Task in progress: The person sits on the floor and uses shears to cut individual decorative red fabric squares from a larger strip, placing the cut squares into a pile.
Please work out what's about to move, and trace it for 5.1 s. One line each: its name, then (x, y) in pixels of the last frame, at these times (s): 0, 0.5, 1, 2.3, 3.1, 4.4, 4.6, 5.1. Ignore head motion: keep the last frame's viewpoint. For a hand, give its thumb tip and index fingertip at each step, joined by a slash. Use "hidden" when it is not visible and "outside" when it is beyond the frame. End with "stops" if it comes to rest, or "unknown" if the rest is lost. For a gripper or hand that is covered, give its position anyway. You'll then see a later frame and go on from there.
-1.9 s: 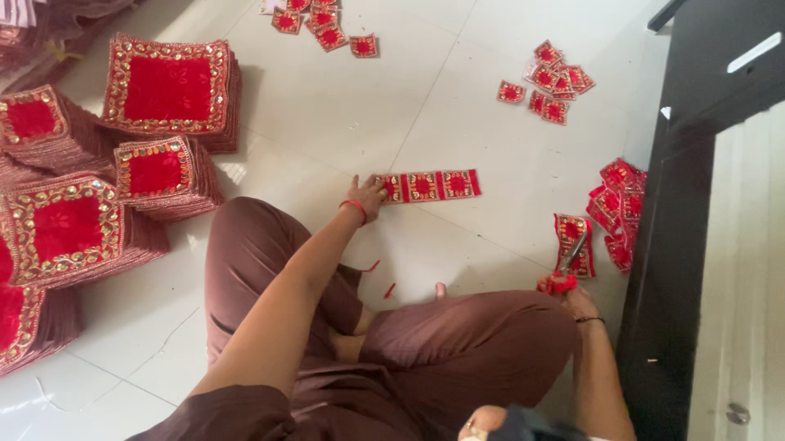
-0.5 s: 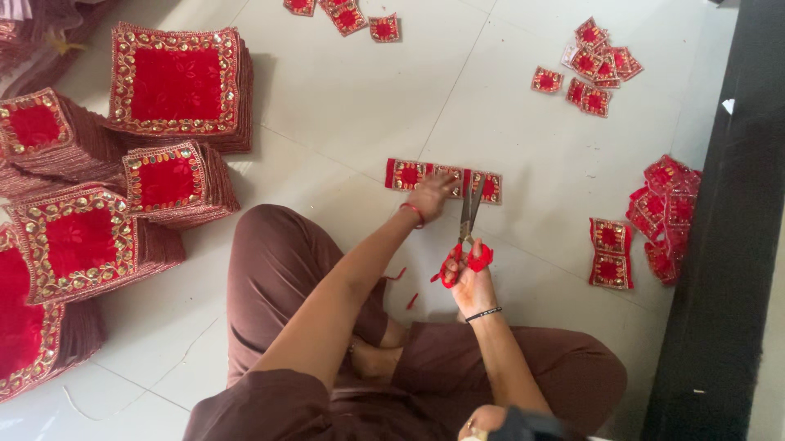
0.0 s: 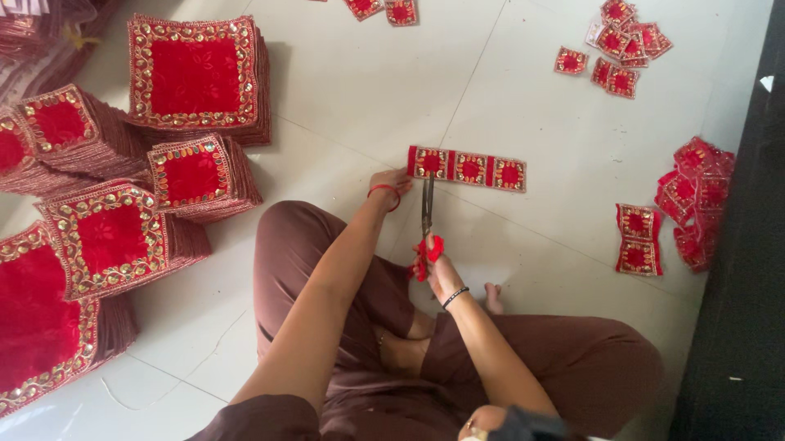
shears with red-wrapped handles: (427, 229) (414, 210) (414, 213) (415, 214) (409, 196) (409, 190) (411, 186) (414, 182)
red three-square fabric strip: (467, 169) (464, 159) (462, 165) (467, 165) (463, 169) (463, 155) (462, 151) (462, 145)
left hand: (406, 166)/(407, 171) (407, 147)/(408, 160) (410, 153)/(404, 158) (412, 161)/(411, 166) (412, 167)/(410, 171) (409, 153)/(411, 144) stops
right hand: (436, 235)/(415, 249) (422, 215)/(400, 229) (421, 223)/(400, 235) (420, 224)/(401, 236) (412, 205)/(394, 220) (407, 199)/(400, 217) (410, 196)/(406, 215) (411, 194)/(408, 211)

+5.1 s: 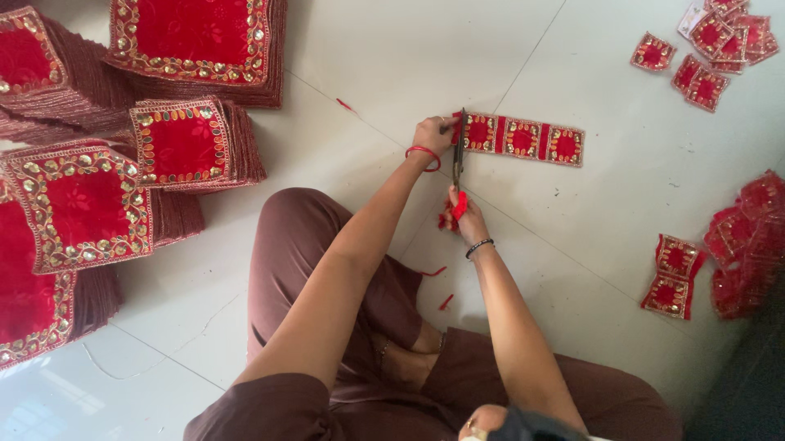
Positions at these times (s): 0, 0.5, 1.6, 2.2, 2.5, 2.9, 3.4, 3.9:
shears with red-wrapped handles: (457, 174) (461, 182) (470, 204) (474, 192) (473, 191) (471, 193) (466, 186) (467, 186)
red three-square fabric strip: (519, 138) (526, 140) (496, 147) (503, 146) (503, 144) (500, 144) (491, 140) (491, 138)
narrow red fabric offcut: hidden (423, 110) (376, 106) stops
left hand: (451, 128)/(456, 118) (429, 131)/(433, 123) (454, 159)/(460, 151) (455, 158)/(466, 148) (455, 157)/(465, 146) (453, 151)/(447, 145) (445, 138)/(465, 145) (448, 141)/(466, 148)
right hand: (453, 187)/(446, 204) (462, 197)/(456, 215) (475, 215)/(460, 235) (478, 200)/(463, 220) (475, 201)/(464, 223) (472, 200)/(462, 221) stops

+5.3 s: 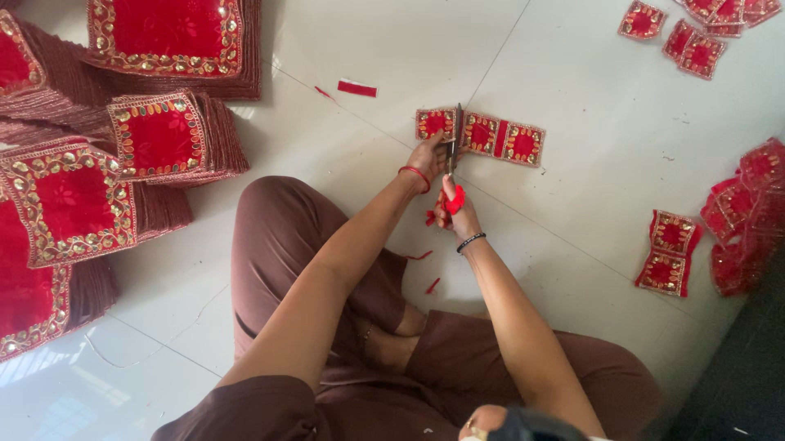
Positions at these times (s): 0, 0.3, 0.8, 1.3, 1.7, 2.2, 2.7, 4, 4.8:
shears with red-wrapped handles: (451, 167) (453, 165) (464, 192) (454, 216) (459, 201) (458, 199) (458, 194) (457, 183) (458, 190)
red three-square fabric strip: (481, 135) (482, 134) (498, 156) (500, 165) (501, 168) (501, 164) (501, 159) (494, 134) (496, 145)
left hand: (440, 129)/(459, 142) (441, 130)/(458, 141) (440, 130)/(448, 129) (460, 161)/(456, 161) (462, 162)/(455, 171) (463, 162)/(458, 165) (458, 159)/(458, 162) (447, 135)/(452, 124) (447, 144)/(452, 126)
right hand: (448, 176)/(443, 198) (447, 175)/(443, 196) (465, 203)/(451, 228) (453, 225)/(436, 248) (457, 212)/(443, 234) (453, 211)/(444, 234) (454, 209)/(446, 231) (450, 195)/(453, 219) (452, 204)/(454, 226)

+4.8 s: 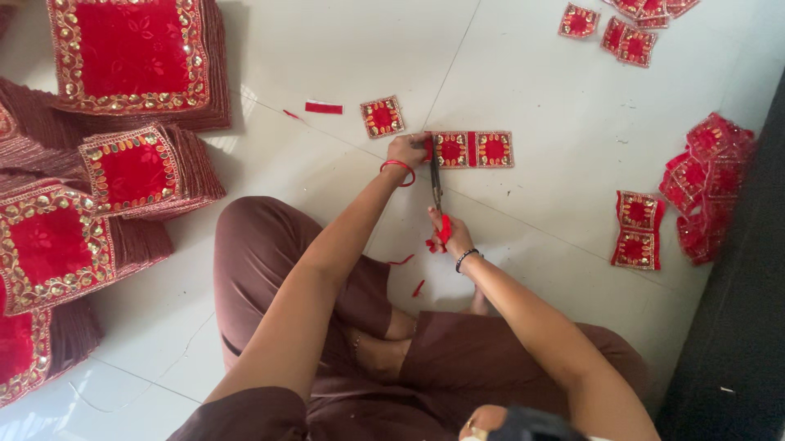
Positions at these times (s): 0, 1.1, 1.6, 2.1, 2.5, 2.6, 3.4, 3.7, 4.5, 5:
shears with red-wrapped handles: (437, 195) (468, 220) (467, 212) (452, 196) (453, 188) (451, 189) (457, 185) (456, 183) (456, 182) (460, 176)
red three-square fabric strip: (471, 149) (466, 148) (461, 146) (457, 137) (461, 139) (460, 139) (460, 143) (457, 143) (459, 145) (463, 148)
narrow red fabric offcut: (426, 146) hidden hidden hidden hidden hidden (408, 177) stops
left hand: (424, 152)/(427, 134) (428, 165)/(429, 158) (431, 168)/(445, 153) (436, 157)/(444, 149) (439, 160)/(448, 149) (440, 160)/(449, 150) (446, 151)/(451, 150) (439, 152)/(452, 152) (440, 152)/(459, 158) (444, 155)/(464, 160)
right hand: (431, 209)/(436, 231) (465, 226)/(470, 253) (467, 220)/(465, 247) (450, 202)/(448, 230) (452, 195)/(446, 222) (452, 194)/(445, 220) (460, 191)/(449, 220) (458, 190)/(446, 219) (457, 187)/(447, 215) (463, 181)/(451, 208)

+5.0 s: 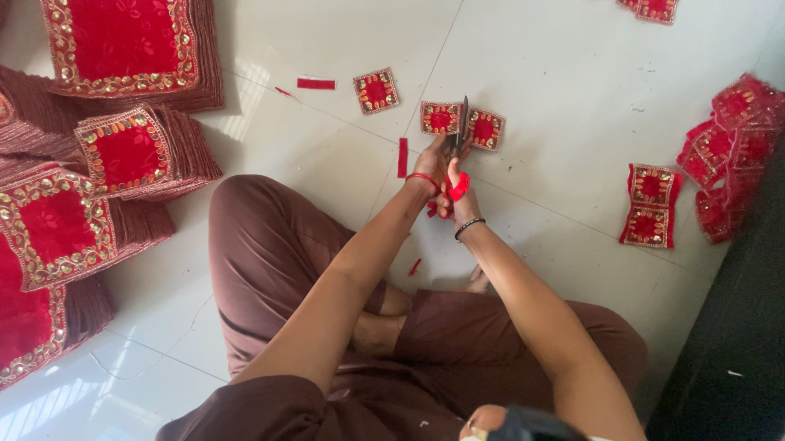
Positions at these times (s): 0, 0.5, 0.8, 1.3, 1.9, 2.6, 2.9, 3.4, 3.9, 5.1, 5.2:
shears with red-wrapped handles: (456, 154) (453, 156) (449, 160) (460, 209) (455, 200) (462, 187) (463, 185) (464, 183) (465, 180) (473, 169) (473, 170)
small red gold-bordered square: hidden hidden (476, 127) (478, 154) (481, 130) (492, 139) (493, 137) (492, 135) (488, 130) stops
left hand: (443, 131)/(465, 135) (441, 131)/(461, 137) (430, 125)/(459, 136) (468, 137)/(457, 134) (457, 137)/(456, 137) (468, 142)/(464, 148) (469, 140)/(464, 148) (468, 141)/(464, 148) (460, 127)/(462, 121) (460, 127)/(462, 113) (461, 127)/(462, 113)
right hand: (459, 160)/(448, 189) (451, 161)/(447, 188) (448, 164)/(446, 192) (463, 210)/(450, 240) (453, 207)/(443, 234) (460, 190)/(450, 217) (460, 190)/(452, 215) (455, 192)/(455, 218) (458, 191)/(459, 216) (467, 180)/(469, 206) (469, 179)/(470, 205)

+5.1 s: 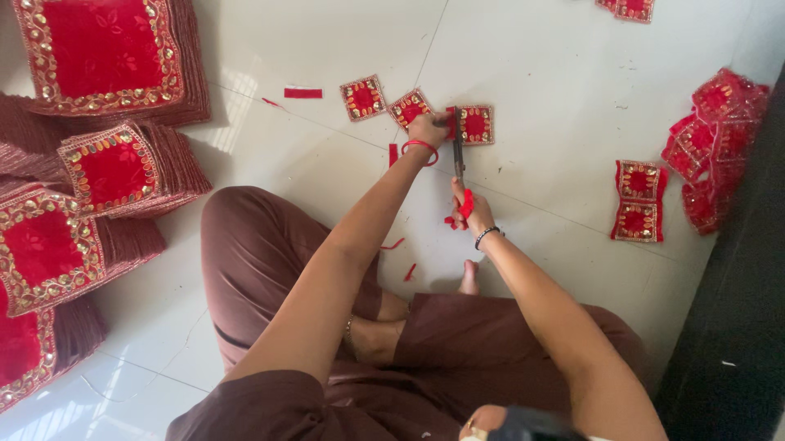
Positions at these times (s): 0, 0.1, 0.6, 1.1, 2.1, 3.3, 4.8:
shears with red-wrapped handles: (460, 169) (460, 170) (459, 167) (461, 159) (491, 172) (640, 128) (579, 183)
small red gold-bordered square: (363, 98) (363, 98) (363, 98) (363, 98) (361, 96) (406, 11) (406, 11)
small red gold-bordered square: (411, 110) (411, 110) (411, 110) (411, 110) (409, 113) (430, 16) (430, 16)
small red gold-bordered square: (475, 125) (474, 124) (473, 120) (472, 117) outside stops
narrow red fabric offcut: hidden hidden hidden (446, 120) (449, 211) stops
red two-square fabric strip: (639, 201) (639, 201) (639, 201) (639, 201) (639, 201) (676, 203) (462, 137)
left hand: (446, 128)/(447, 114) (447, 128)/(448, 114) (445, 127)/(447, 111) (440, 127)/(445, 112) (404, 140)/(391, 113) (572, 191)/(583, 175) (426, 153)/(425, 134)
right hand: (454, 180)/(458, 206) (455, 178)/(458, 205) (452, 179)/(460, 205) (455, 172)/(463, 197) (479, 176)/(486, 196) (625, 127)/(609, 156) (556, 184)/(557, 207)

